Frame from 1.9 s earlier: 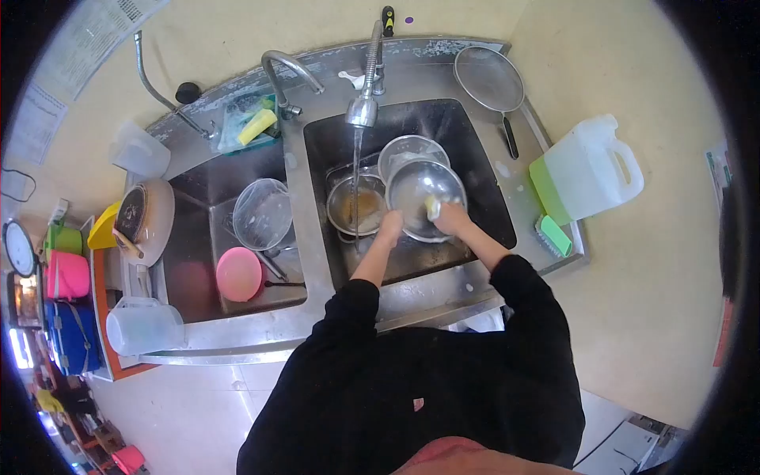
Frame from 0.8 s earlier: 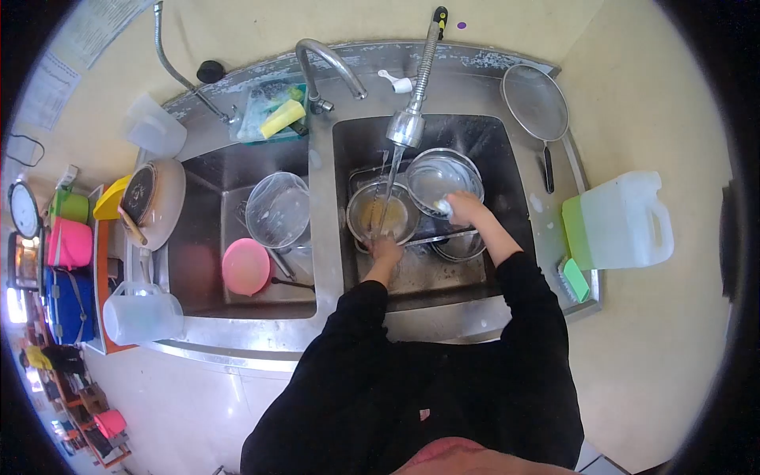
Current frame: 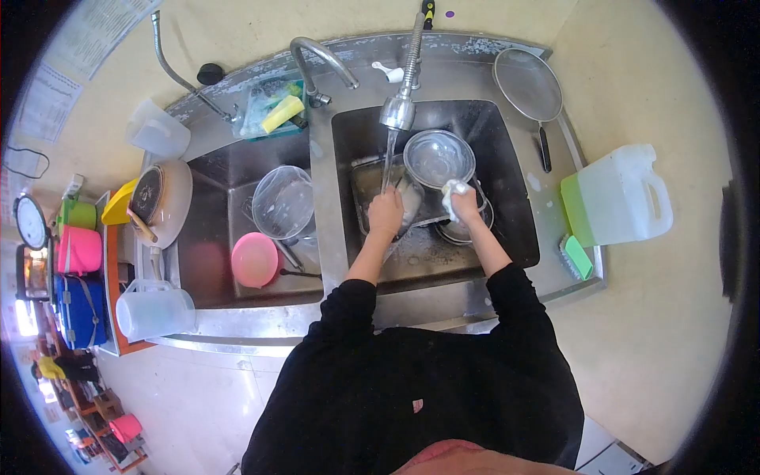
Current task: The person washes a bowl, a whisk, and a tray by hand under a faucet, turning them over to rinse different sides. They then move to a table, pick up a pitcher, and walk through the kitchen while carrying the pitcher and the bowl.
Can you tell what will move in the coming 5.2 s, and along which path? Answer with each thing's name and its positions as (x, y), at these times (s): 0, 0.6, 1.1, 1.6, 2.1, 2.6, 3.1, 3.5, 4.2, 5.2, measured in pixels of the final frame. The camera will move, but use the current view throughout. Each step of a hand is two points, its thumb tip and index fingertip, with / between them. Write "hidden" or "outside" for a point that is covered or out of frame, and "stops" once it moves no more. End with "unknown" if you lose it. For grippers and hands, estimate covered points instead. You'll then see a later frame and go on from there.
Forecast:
deep steel bowl: (404, 204) (439, 230) (447, 215) (460, 215) (463, 219) (449, 223) (426, 217) (388, 201) (389, 193) (393, 204)
soapy yellow sponge: (454, 195) (450, 189) (454, 207) (499, 197) (449, 204) (456, 192) (431, 243) (297, 140) (273, 106) (273, 106)
left hand: (398, 192)/(393, 195) (409, 201)/(419, 207) (414, 196)/(417, 196) (423, 192)/(448, 206) (428, 231)/(431, 217) (416, 227)/(422, 227) (392, 208)/(389, 206) (387, 213)/(382, 212) (378, 221)/(371, 208) (358, 188)/(381, 184)
right hand: (449, 192)/(444, 187) (446, 197)/(448, 185) (441, 229)/(443, 214) (482, 201)/(482, 194) (442, 224)/(447, 212) (453, 213)/(445, 204) (420, 253)/(421, 247) (283, 155)/(284, 148) (391, 207)/(397, 201) (394, 181)/(395, 184)

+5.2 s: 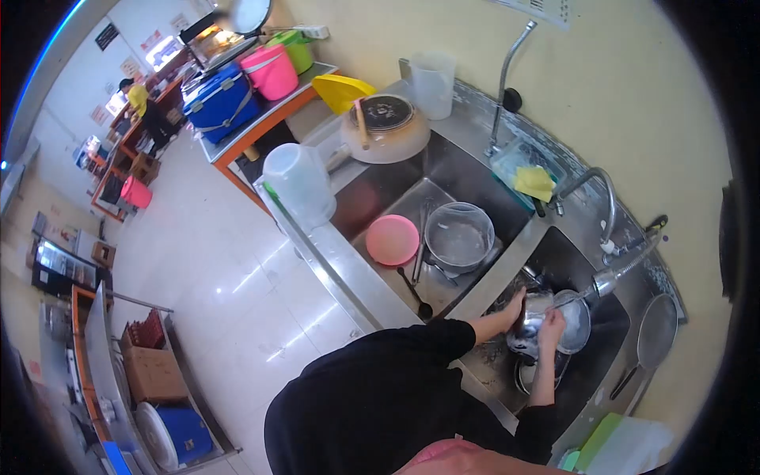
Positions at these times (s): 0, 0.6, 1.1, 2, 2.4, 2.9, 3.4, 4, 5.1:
deep steel bowl: (533, 322) (527, 323) (515, 338) (536, 333) (537, 334) (529, 338) (535, 322) (540, 339) (537, 321)
left hand: (523, 288)/(533, 300) (500, 297)/(502, 306) (521, 298)/(517, 312) (544, 303)/(537, 323) (520, 316)/(520, 322) (514, 319)/(511, 322) (519, 308)/(520, 317) (537, 297)/(540, 308) (528, 278)/(527, 294)
right hand: (549, 309)/(546, 311) (551, 334)/(557, 328) (543, 301)/(541, 304) (528, 335)/(530, 338) (510, 322)/(517, 318) (521, 320)/(526, 320) (515, 317)/(511, 316) (559, 354)/(552, 346) (572, 337)/(556, 328)

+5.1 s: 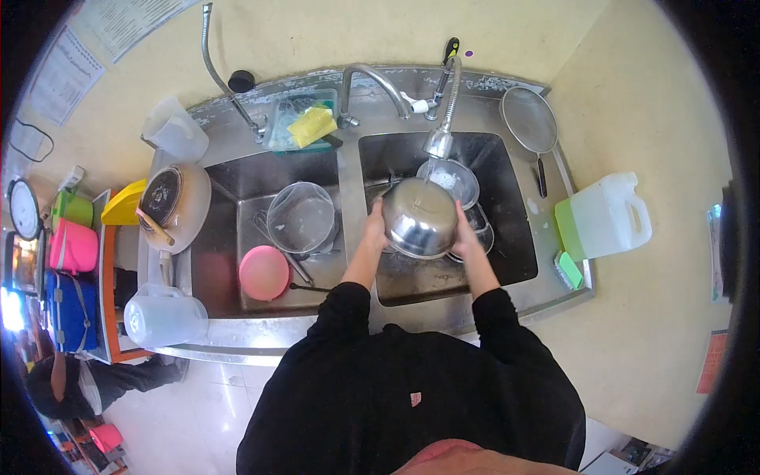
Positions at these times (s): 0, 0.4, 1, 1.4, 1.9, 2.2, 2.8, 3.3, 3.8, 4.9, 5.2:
deep steel bowl: (419, 218) (435, 228) (416, 222) (417, 217) (430, 221) (419, 210) (424, 218) (427, 222) (439, 222) (420, 223) (418, 225)
plastic jug of green dish soap: (602, 218) (602, 218) (602, 218) (602, 218) (602, 218) (602, 218) (602, 218) (602, 218) (601, 196) (594, 181) (594, 181)
green scrub brush: (568, 270) (568, 270) (568, 270) (568, 270) (568, 270) (568, 270) (568, 270) (568, 270) (568, 270) (540, 211) (578, 255)
left hand: (378, 198)/(392, 207) (411, 202)/(427, 216) (390, 230)/(392, 229) (394, 228)/(389, 209) (397, 229)/(400, 230) (392, 213)/(400, 215) (400, 219)/(410, 219) (398, 223)/(409, 224) (412, 222)/(422, 223) (396, 227)/(403, 226) (391, 232)/(398, 230)
right hand: (459, 202)/(440, 206) (430, 241)/(444, 240) (387, 239)/(385, 223) (429, 240)/(432, 215) (394, 218)/(392, 194) (399, 242)/(396, 220) (403, 230)/(400, 217) (537, 222)/(546, 225) (580, 213)/(609, 222) (519, 218)/(531, 227) (566, 258)/(577, 270)

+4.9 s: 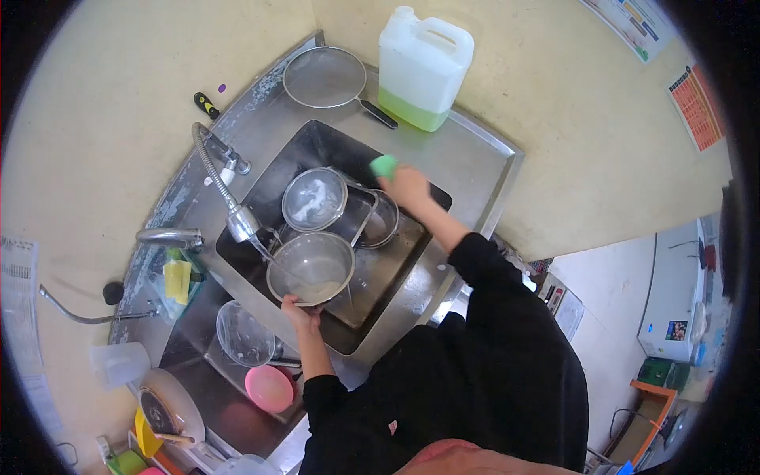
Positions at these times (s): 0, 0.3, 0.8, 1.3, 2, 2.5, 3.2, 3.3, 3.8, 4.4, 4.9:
deep steel bowl: (311, 268) (310, 272) (331, 255) (494, 180) (533, 142) (514, 142) (333, 257) (322, 263) (309, 268) stops
green scrub brush: (385, 167) (465, 160) (475, 165) (475, 165) (473, 162) (427, 141) (414, 139) stops
left hand: (295, 294)/(303, 282) (296, 300)/(303, 289) (296, 282)/(310, 264) (352, 219)/(354, 226) (477, 187)/(480, 166) (438, 164)/(444, 145) (310, 280)/(312, 269) (294, 277)/(298, 266) (283, 288)/(289, 276) (278, 284)/(290, 271) (272, 282)/(289, 267)
right hand: (383, 179)/(402, 173) (461, 162)/(482, 160) (366, 250)/(357, 243) (532, 188)/(529, 189) (565, 146)/(566, 125) (545, 160)/(548, 127) (321, 273)/(312, 248) (307, 295)/(292, 276) (302, 294)/(288, 276) (294, 291)/(287, 276) (321, 230)/(321, 239)

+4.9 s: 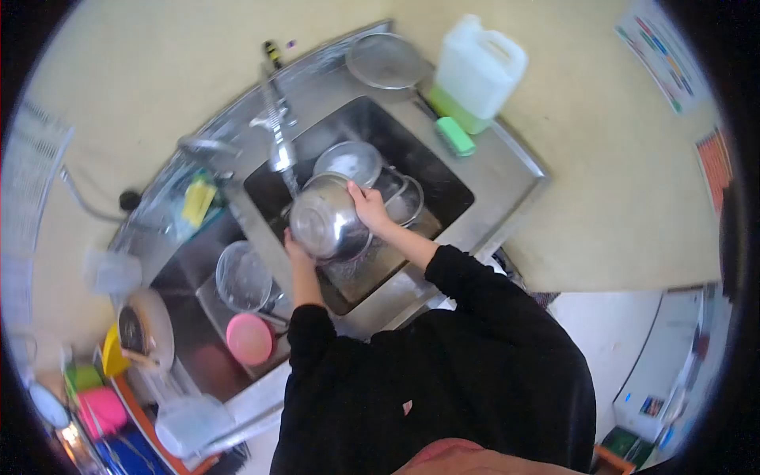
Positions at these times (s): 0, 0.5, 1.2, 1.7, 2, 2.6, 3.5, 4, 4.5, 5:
deep steel bowl: (330, 218) (512, 183) (534, 160) (529, 170) (523, 165) (529, 176) (498, 177) stops
shallow steel bowl: (349, 165) (349, 165) (349, 165) (346, 169) (351, 168) (347, 178) (317, 226) (322, 227) (340, 221) (347, 225)
left hand: (289, 226)/(308, 218) (335, 200)/(341, 205) (350, 197)/(337, 191) (366, 180)/(358, 180) (361, 161)/(353, 160) (349, 186)/(346, 187) (290, 238)/(305, 240) (288, 244)/(303, 240) (316, 234)/(327, 227) (320, 245)/(322, 247)
right hand: (350, 187)/(347, 197) (561, 196)/(542, 187) (541, 173)/(546, 185) (519, 202)/(531, 205) (515, 198)/(524, 197) (564, 191)/(554, 185) (326, 242)/(314, 228) (341, 200)/(353, 200) (339, 252)/(346, 243) (325, 242)/(317, 235)

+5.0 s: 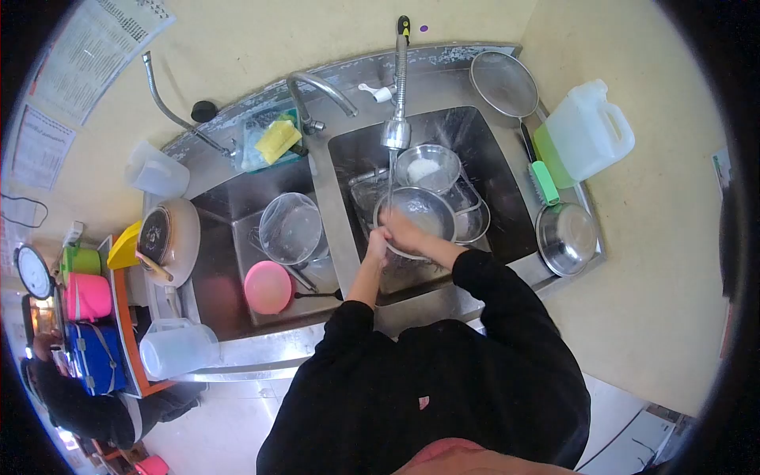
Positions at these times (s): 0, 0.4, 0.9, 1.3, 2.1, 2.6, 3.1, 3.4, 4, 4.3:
shallow steel bowl: (416, 222) (404, 213) (418, 223) (417, 244) (419, 217) (410, 220) (404, 229) (402, 227) (406, 220) (464, 229)
left hand: (386, 231)/(387, 234) (378, 218)/(389, 217) (377, 211)/(392, 213) (376, 221)/(387, 224) (386, 214)/(404, 218) (385, 226)/(390, 222) (372, 223)/(385, 221) (374, 223)/(387, 221) (367, 202)/(392, 206) (423, 201)/(436, 208)
right hand: (390, 230)/(384, 220) (400, 241)/(399, 234) (446, 197)/(436, 201) (403, 203)/(406, 203) (406, 249)/(412, 241) (401, 216)/(403, 207) (387, 247)/(372, 229) (389, 238)/(379, 217) (418, 213)/(420, 221) (507, 216)/(494, 219)

